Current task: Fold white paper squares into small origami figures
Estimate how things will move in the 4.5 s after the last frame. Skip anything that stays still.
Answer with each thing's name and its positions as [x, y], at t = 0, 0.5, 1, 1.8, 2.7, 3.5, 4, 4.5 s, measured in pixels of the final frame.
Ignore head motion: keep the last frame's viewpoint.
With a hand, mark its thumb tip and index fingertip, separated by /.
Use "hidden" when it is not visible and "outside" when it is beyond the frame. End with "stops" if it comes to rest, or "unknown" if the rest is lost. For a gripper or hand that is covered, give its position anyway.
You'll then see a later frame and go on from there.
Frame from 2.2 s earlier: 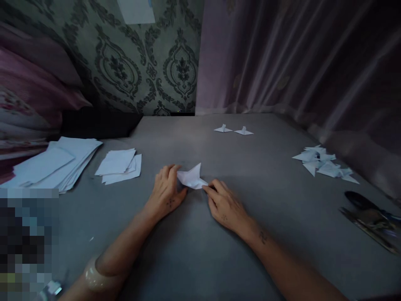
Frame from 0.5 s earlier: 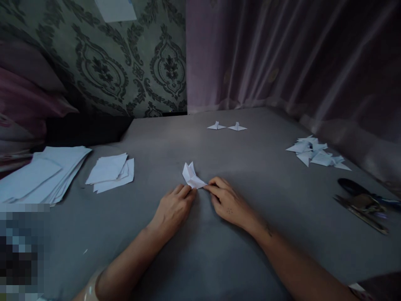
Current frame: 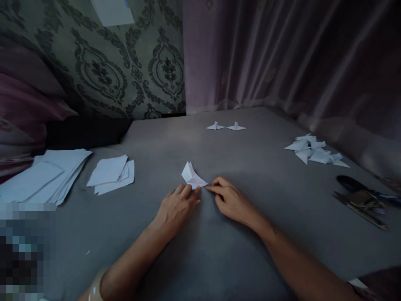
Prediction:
white folded origami paper: [192, 177] [193, 177] [191, 180] [175, 172] [177, 184] [186, 177] [185, 181] [185, 178]
left hand: [197, 201]/[200, 188] [202, 200]/[206, 187] [179, 190]/[185, 178] [164, 171]/[176, 169] [170, 174]/[177, 178] [168, 171]/[173, 169] [180, 181]/[182, 177] [178, 181]/[182, 177]
right hand: [219, 195]/[202, 188] [218, 192]/[206, 190] [220, 188]/[210, 189] [205, 171]/[201, 166] [183, 188]/[185, 179] [199, 174]/[196, 169] [195, 178]/[190, 176] [197, 179]/[190, 177]

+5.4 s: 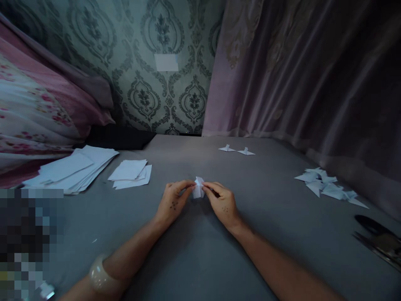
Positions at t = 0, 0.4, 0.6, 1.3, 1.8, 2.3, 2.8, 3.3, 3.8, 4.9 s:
left hand: [195, 187]/[199, 186] [197, 188]/[200, 186] [196, 187]/[199, 187] [195, 188]/[197, 188] [196, 185]/[193, 188] [198, 187]/[196, 188] [198, 188]/[192, 184] [195, 187]/[190, 184] [198, 189]/[194, 181] [200, 190]/[200, 189]

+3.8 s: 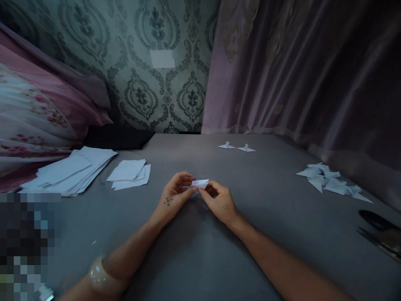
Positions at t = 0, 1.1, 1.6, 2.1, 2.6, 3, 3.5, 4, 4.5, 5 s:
white folded origami paper: [200, 184] [199, 185] [199, 189] [199, 192] [198, 197] [196, 199] [200, 195] [199, 196] [201, 194] [200, 191]
left hand: [197, 188]/[193, 180] [199, 189]/[199, 187] [199, 188]/[198, 188] [200, 190]/[199, 189] [199, 190]/[198, 191] [198, 190]/[193, 185] [205, 193]/[203, 195] [203, 193]/[203, 198] [203, 193]/[201, 202] [198, 187]/[197, 195]

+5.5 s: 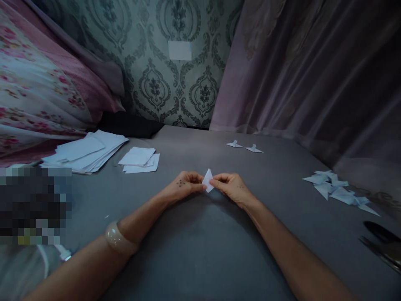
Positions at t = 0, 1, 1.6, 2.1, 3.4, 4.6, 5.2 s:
left hand: [208, 185]/[207, 187] [210, 185]/[210, 182] [209, 176]/[207, 181] [210, 176]/[206, 180] [207, 178]/[208, 178] [206, 175]/[205, 179] [207, 176]/[204, 179]
right hand: [210, 181]/[209, 183] [220, 187]/[213, 182] [217, 178]/[215, 181] stops

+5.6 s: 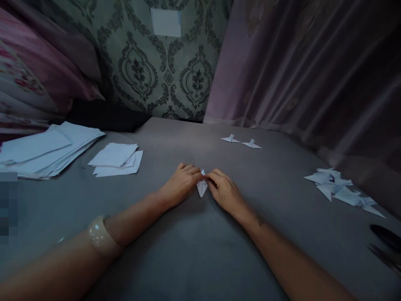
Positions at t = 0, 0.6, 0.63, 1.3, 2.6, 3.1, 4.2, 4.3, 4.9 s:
left hand: [201, 181]/[201, 182] [190, 186]/[198, 189] [189, 186]/[198, 189] [199, 181]/[204, 180] [202, 189]/[205, 191] [201, 186]/[201, 188] [199, 186]/[200, 185] [199, 187]/[204, 190] [194, 192]/[199, 197]
right hand: [209, 181]/[202, 180] [217, 192]/[204, 189] [218, 192]/[204, 189] [219, 188]/[209, 182] [212, 182]/[212, 168] [211, 189]/[209, 192] [208, 186]/[210, 187] [209, 187]/[206, 185] [218, 197]/[209, 194]

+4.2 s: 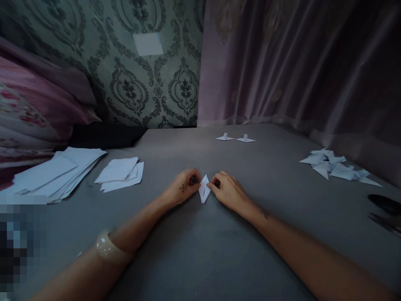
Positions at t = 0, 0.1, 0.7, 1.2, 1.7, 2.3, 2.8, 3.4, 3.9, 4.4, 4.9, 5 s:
white folded origami paper: [204, 189] [205, 190] [204, 189] [207, 190] [204, 167] [202, 169] [204, 171] [210, 175] [209, 176] [206, 179] stops
left hand: [200, 185]/[201, 184] [200, 186]/[205, 188] [195, 191]/[201, 195] [207, 186]/[202, 185] [202, 174]/[197, 172] [201, 173]/[201, 172] [203, 175]/[204, 175] [208, 180]/[208, 173] [207, 178]/[207, 175] [207, 179]/[205, 180] [208, 180]/[202, 176] [208, 180]/[203, 172]
right hand: [209, 184]/[210, 185] [210, 184]/[207, 183] [219, 192]/[210, 191] [220, 180]/[211, 175] [211, 174]/[214, 166] [211, 174]/[211, 169] [208, 175]/[208, 173] [213, 171]/[211, 175] [213, 171]/[210, 176] [208, 178]/[206, 178] [210, 177]/[204, 178] [207, 179]/[203, 177]

